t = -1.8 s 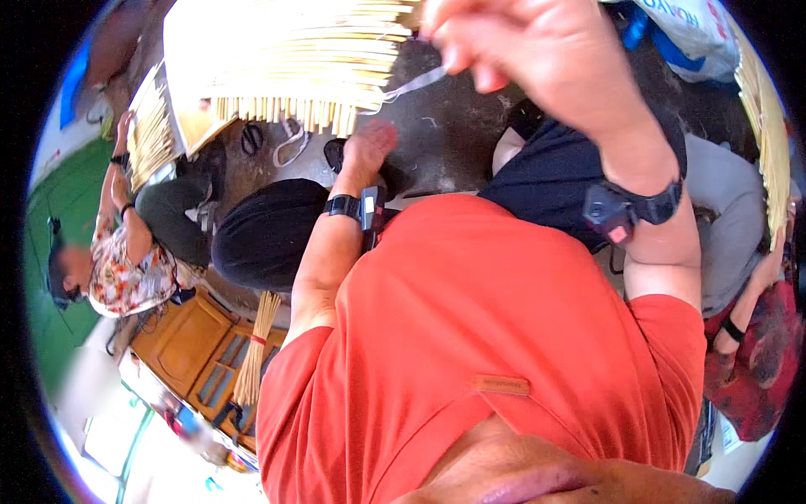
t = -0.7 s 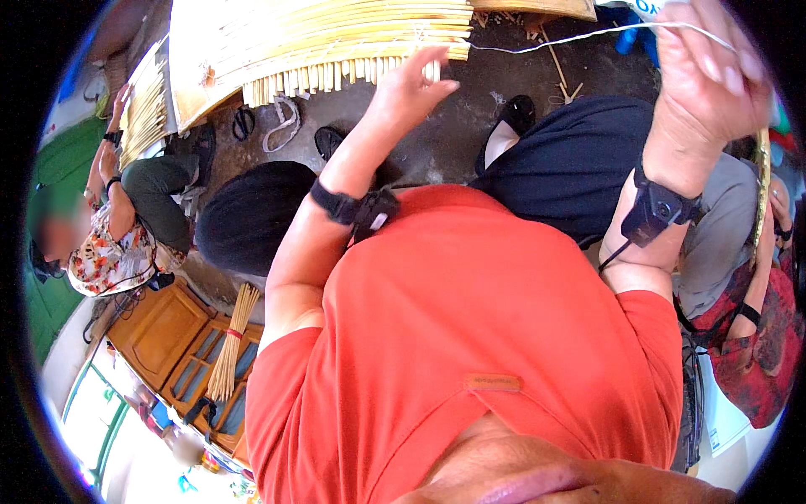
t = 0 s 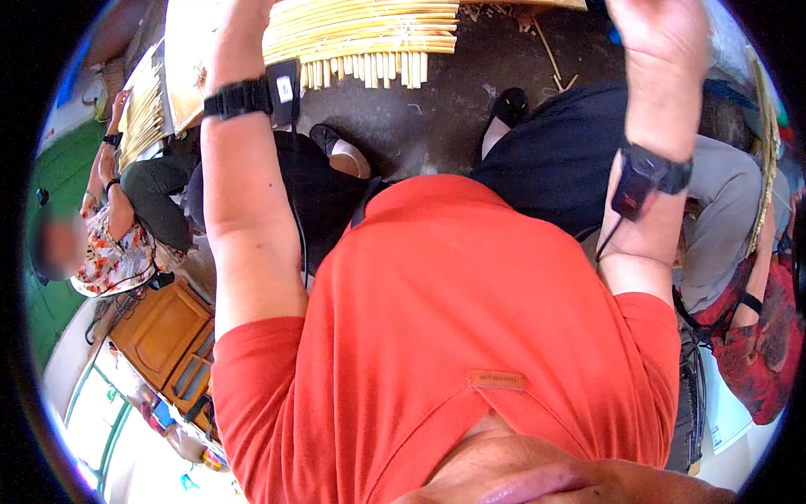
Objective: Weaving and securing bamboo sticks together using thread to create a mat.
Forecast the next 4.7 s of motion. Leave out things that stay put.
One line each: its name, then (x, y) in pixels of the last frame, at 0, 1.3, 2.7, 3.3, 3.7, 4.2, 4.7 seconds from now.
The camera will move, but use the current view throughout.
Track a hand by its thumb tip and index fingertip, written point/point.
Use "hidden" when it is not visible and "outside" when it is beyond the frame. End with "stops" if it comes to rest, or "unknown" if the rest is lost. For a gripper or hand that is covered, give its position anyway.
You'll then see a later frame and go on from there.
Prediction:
bamboo stick mat: (353, 31) (334, 50) (328, 56) stops
left hand: outside (414, 74)/(421, 75) (370, 47)/(386, 42) stops

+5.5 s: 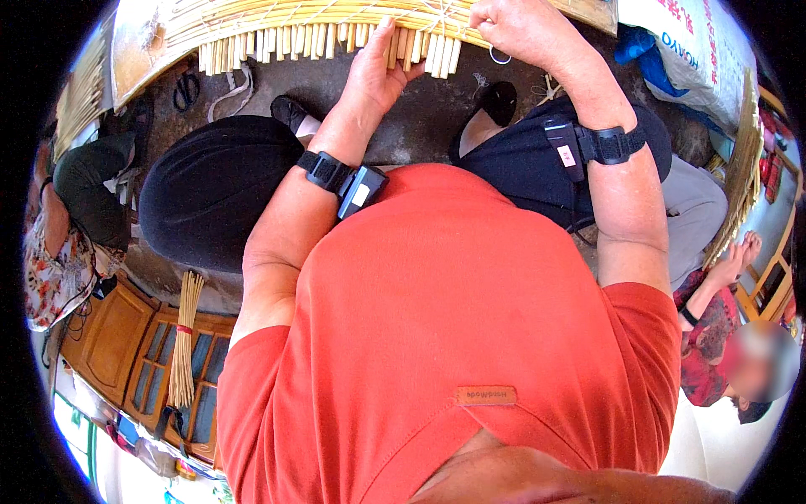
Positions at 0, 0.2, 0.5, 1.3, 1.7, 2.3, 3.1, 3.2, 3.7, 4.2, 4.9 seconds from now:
right hand: (487, 25)/(482, 27) (487, 26)/(482, 28) (484, 24)/(479, 24) (477, 20)/(474, 24) (478, 18)/(472, 21) (476, 20)/(473, 22) (467, 18)/(470, 18) (466, 18)/(470, 18) (484, 20)/(486, 21) (493, 18)/(490, 20) (498, 16)/(493, 18)

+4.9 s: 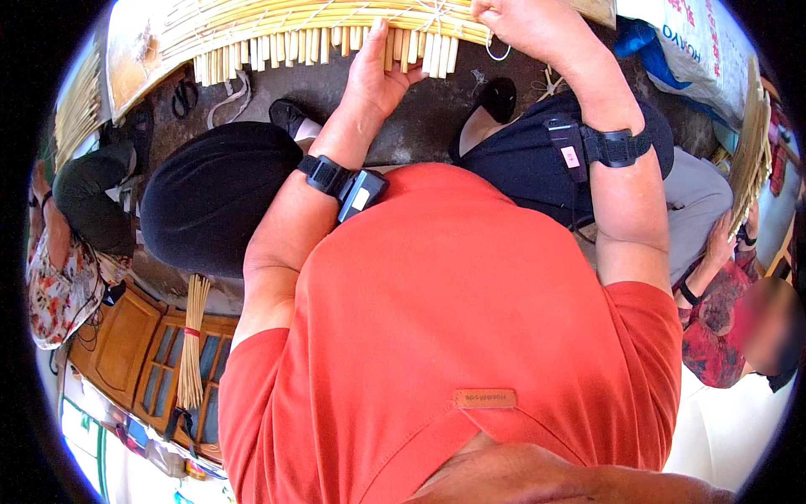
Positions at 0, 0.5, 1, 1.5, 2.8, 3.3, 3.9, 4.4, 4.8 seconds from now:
bamboo stick mat: (327, 23) (328, 15) (323, 3) outside outside outside stops
white thread with needle: (496, 57) (506, 44) (501, 42) outside outside outside stops
left hand: (376, 23)/(403, 18) (375, 22)/(395, 16) (373, 20)/(394, 16) (378, 18)/(384, 15) (405, 45)/(425, 28) (424, 48)/(443, 41) (433, 52)/(444, 43) stops
right hand: (490, 12)/(485, 14) (505, 3)/(504, 8) (504, 16)/(502, 15) (497, 22)/(487, 19) (491, 11)/(492, 13) (489, 11)/(493, 13) (491, 13)/(488, 14) stops

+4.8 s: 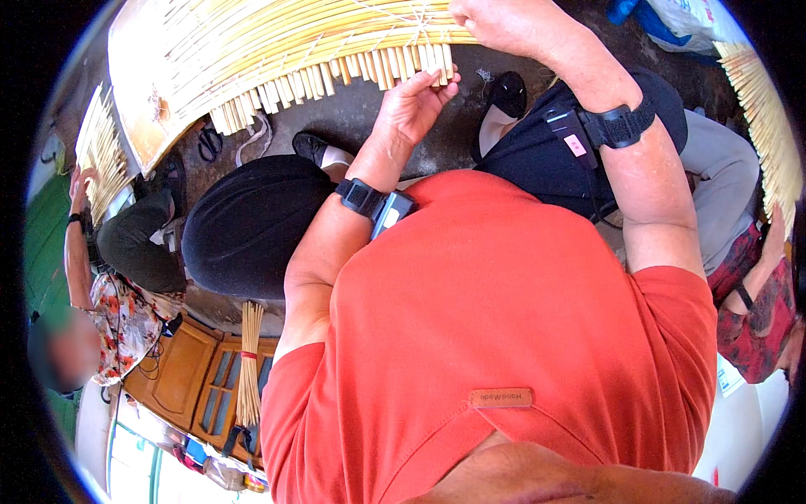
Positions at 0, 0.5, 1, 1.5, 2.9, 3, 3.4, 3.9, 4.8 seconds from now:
bamboo stick mat: (312, 42) (313, 42) (312, 43) (309, 51) (326, 49) (332, 51) (378, 39) outside (397, 36)
white thread with needle: (413, 19) (413, 20) (415, 18) (422, 17) (497, 37) (503, 30) (530, 25) (549, 6) (535, 28)
left hand: (431, 69)/(440, 57) (432, 69)/(440, 55) (435, 68)/(437, 52) (437, 67)/(440, 52) (436, 67)/(442, 52) (436, 67)/(447, 51) (456, 70)/(464, 44) (469, 63)/(478, 27) (462, 83)/(497, 55)
right hand: (476, 23)/(472, 22) (472, 21)/(468, 23) (471, 20)/(470, 17) (466, 19)/(464, 17) outside outside (476, 38)/(474, 23) (475, 23)/(465, 4) (473, 36)/(457, 21)

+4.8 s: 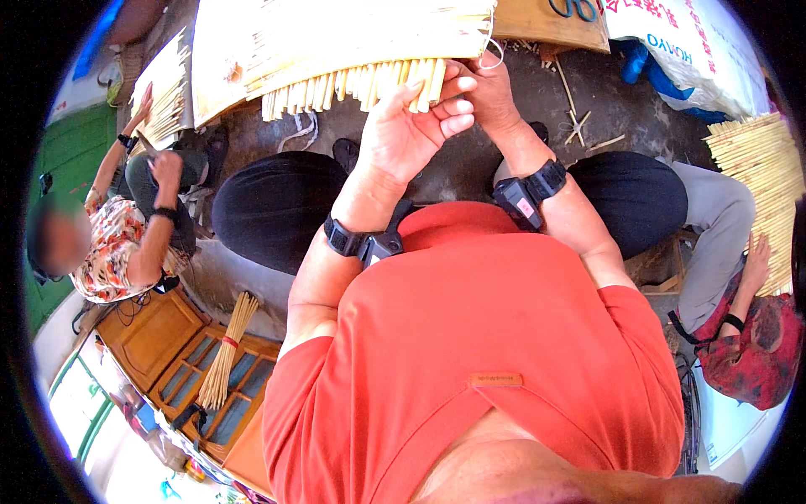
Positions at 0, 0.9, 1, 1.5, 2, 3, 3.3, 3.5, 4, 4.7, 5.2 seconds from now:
bamboo stick mat: (365, 43) (354, 56) (354, 59) (356, 60) (360, 61) (346, 36) (342, 41) (340, 45) (339, 42) stops
white thread with needle: (496, 55) (419, 134) (426, 138) (489, 98) (479, 88) (454, 64) (459, 55) (456, 57) (448, 63) (437, 71) (449, 88)
left hand: (412, 83)/(450, 69) (414, 92)/(445, 80) (419, 94)/(447, 82) (422, 99)/(450, 87) (431, 106)/(455, 97) (412, 89)/(421, 106) (392, 15)/outside (397, 12)/outside outside (398, 1)/outside (473, 139)/(489, 123)
right hand: (443, 60)/(434, 49) (449, 71)/(443, 80) (462, 72)/(459, 82) (521, 102)/(525, 100) (463, 61)/(450, 68) (470, 59)/(463, 61) (482, 45)/(480, 57) (460, 47)/(463, 56) (452, 52)/(453, 58) (473, 70)/(469, 75) (493, 136)/(498, 151)

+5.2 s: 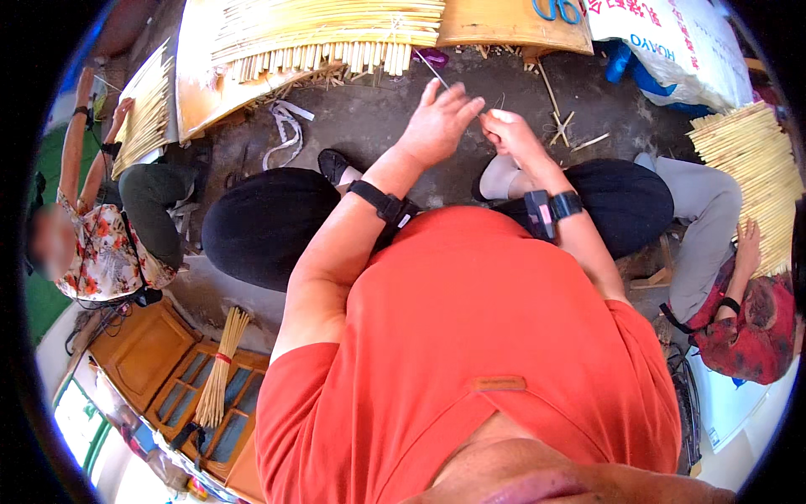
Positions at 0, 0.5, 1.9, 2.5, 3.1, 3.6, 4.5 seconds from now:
bamboo stick mat: (327, 28) (323, 17) outside outside outside outside outside
white thread with needle: (436, 73) (501, 79) (416, 27) hidden outside outside outside
left hand: (462, 121)/(477, 104) (378, 58)/(378, 64) outside unknown
right hand: (481, 118)/(488, 133) (576, 112)/(578, 115) (490, 46)/(493, 49) unknown

